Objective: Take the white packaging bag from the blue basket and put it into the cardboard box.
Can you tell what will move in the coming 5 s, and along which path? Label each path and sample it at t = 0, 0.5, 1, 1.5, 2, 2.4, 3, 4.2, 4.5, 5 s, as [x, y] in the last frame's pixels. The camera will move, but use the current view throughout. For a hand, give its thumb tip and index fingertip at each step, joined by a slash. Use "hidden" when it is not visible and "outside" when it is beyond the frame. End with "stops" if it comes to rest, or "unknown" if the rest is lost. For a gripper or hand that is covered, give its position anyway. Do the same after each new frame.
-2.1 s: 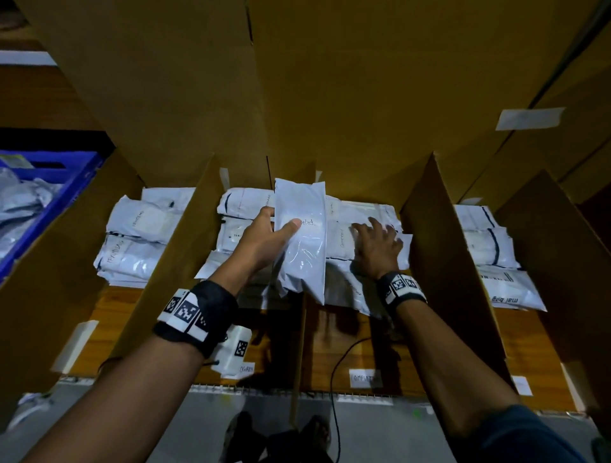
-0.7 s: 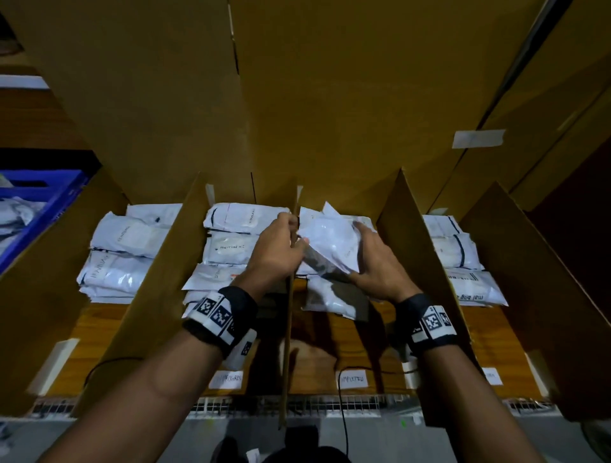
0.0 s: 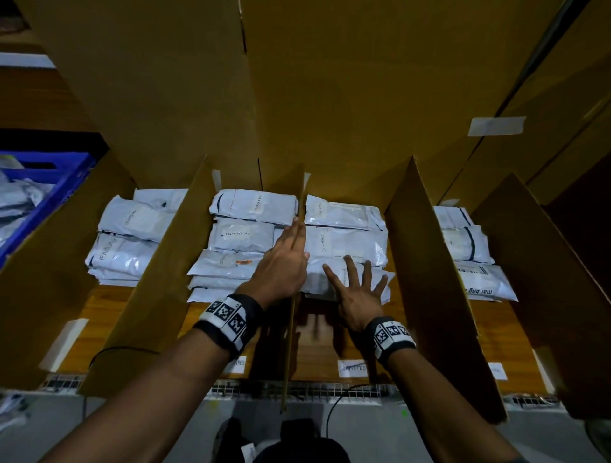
left hand: [306, 253]/[300, 222] [310, 252]/[306, 222] [305, 253]/[302, 222] [296, 261]/[293, 240] [124, 394]/[132, 365] outside outside outside outside outside
right hand: [339, 307]/[328, 264] [325, 306]/[324, 268] [339, 342]/[319, 276] [335, 290]/[334, 268] [193, 389]/[193, 371] outside outside outside outside outside

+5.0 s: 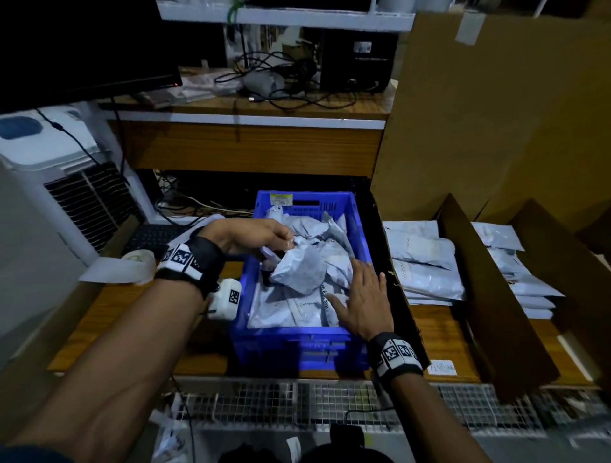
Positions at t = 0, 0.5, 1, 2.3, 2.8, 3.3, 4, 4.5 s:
white packaging bag: [299, 267] [323, 243] [324, 257] [321, 251] [331, 262] [335, 232] [380, 270] [392, 268]
left hand: [290, 249]/[289, 252] [299, 220]/[304, 236] [319, 218]/[317, 213] [306, 203]/[304, 200] [328, 255]/[332, 234] [336, 245]/[335, 233] [322, 263]/[315, 252] [328, 255]/[323, 251]
right hand: [327, 294]/[353, 258] [333, 269]/[333, 246] [328, 259]/[342, 238] [330, 273]/[324, 241] [345, 259]/[347, 221] [343, 236]/[339, 226] [386, 270]/[388, 258] [398, 269]/[399, 255]

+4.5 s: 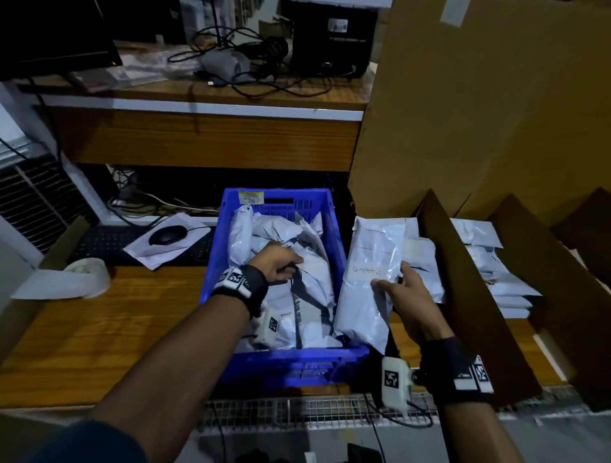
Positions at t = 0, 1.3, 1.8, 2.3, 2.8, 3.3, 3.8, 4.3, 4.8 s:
white packaging bag: [369, 282] [357, 247] [355, 282] [472, 333] outside outside outside outside [545, 229]
white packaging bag: [311, 272] [311, 265] [305, 304] [384, 302] [584, 337] outside outside [571, 237] [564, 244]
left hand: [301, 263]/[295, 259] [267, 287]/[261, 282] [312, 291]/[316, 268] [387, 292]/[385, 271] [608, 322]/[582, 299] outside outside [580, 222]/[559, 218] [565, 229]/[550, 225]
right hand: [376, 281]/[378, 264] [366, 224]/[350, 232] [369, 252]/[348, 269] [508, 363]/[494, 320] outside outside outside outside [566, 229]/[556, 226]

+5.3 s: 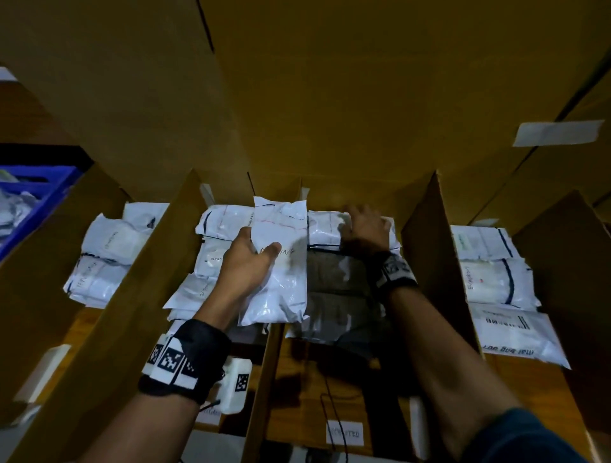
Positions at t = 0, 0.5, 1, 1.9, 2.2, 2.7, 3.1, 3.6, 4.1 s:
white packaging bag: [342, 229] [352, 234] [347, 240] stops
white packaging bag: [278, 262] [271, 261] [177, 326] outside [31, 294] [93, 209] [120, 213] [147, 217] [136, 218]
left hand: [275, 240]/[263, 227] [268, 240]/[255, 230] [155, 311]/[155, 290] outside outside [81, 219]/[71, 214] unknown
right hand: [341, 227]/[343, 212] [328, 245]/[330, 227] [267, 332]/[271, 318] [77, 300]/[103, 265] [115, 265]/[134, 234] [136, 261]/[150, 219] [143, 261]/[151, 220] [142, 262]/[149, 220] [113, 261]/[134, 244]

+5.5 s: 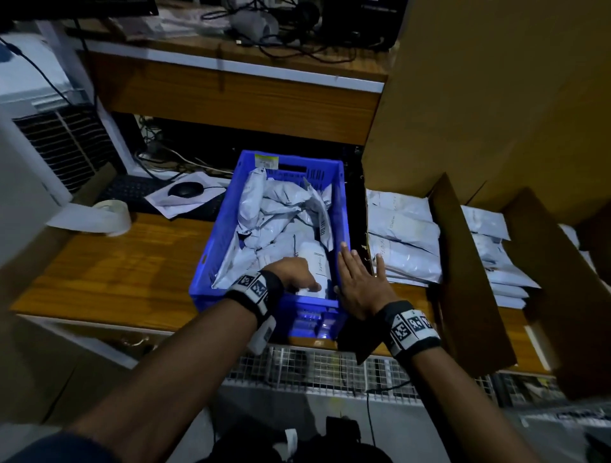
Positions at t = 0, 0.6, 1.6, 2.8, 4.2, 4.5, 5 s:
white packaging bag: [312, 269] [295, 242] [329, 232] [366, 237] [385, 224] [383, 218] [372, 206]
white packaging bag with barcode: [320, 216] [320, 216] [320, 216] [320, 216] [328, 214] [328, 187] [331, 200]
left hand: [319, 285]/[303, 280] [277, 250]/[274, 238] [321, 219]/[323, 201] [288, 247]/[285, 250] [337, 216]/[337, 218] [313, 202]/[325, 193] [317, 209]/[328, 189]
right hand: [335, 284]/[341, 254] [332, 278]/[340, 248] [354, 209]/[380, 174] [368, 244]/[368, 236] [389, 228]/[389, 217] [387, 220]/[404, 203] [389, 184]/[367, 191]

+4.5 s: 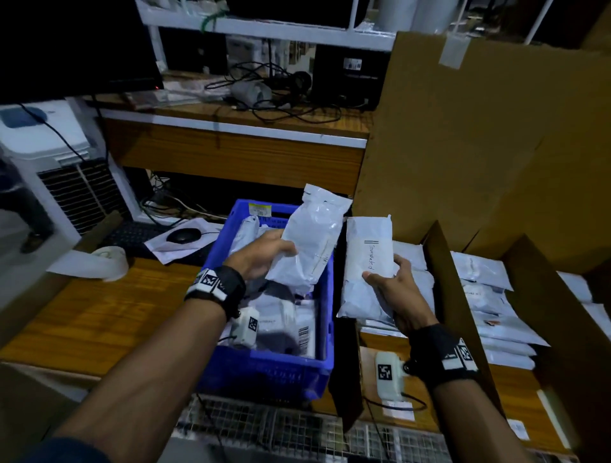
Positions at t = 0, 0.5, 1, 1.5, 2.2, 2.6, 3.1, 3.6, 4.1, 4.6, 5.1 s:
white packaging bag: [368, 268] [353, 260] [362, 269] [360, 295] [372, 252] [406, 278] [521, 308] [604, 314] [533, 271] [515, 268] [517, 264]
white packaging bag with barcode: [309, 239] [303, 261] [346, 263] [320, 285] [313, 254] [334, 274] [481, 330] [552, 299] [442, 231] [437, 232] [440, 236]
left hand: [294, 254]/[306, 245] [291, 263]/[304, 243] [353, 286]/[354, 257] [329, 214]/[323, 209] [303, 209]/[307, 205] [323, 222]/[327, 215] [432, 246]/[430, 240] [452, 228]/[440, 234] [389, 226]/[363, 228] [391, 241]/[369, 229] [417, 253]/[407, 258]
right hand: [366, 274]/[385, 255] [362, 239]/[343, 245] [358, 236]/[341, 255] [336, 259]/[322, 258] [369, 272]/[367, 250] [405, 311]/[426, 257] [522, 338]/[557, 278] [602, 338]/outside [536, 287]/[546, 249] [516, 284]/[526, 247] [520, 281]/[528, 243]

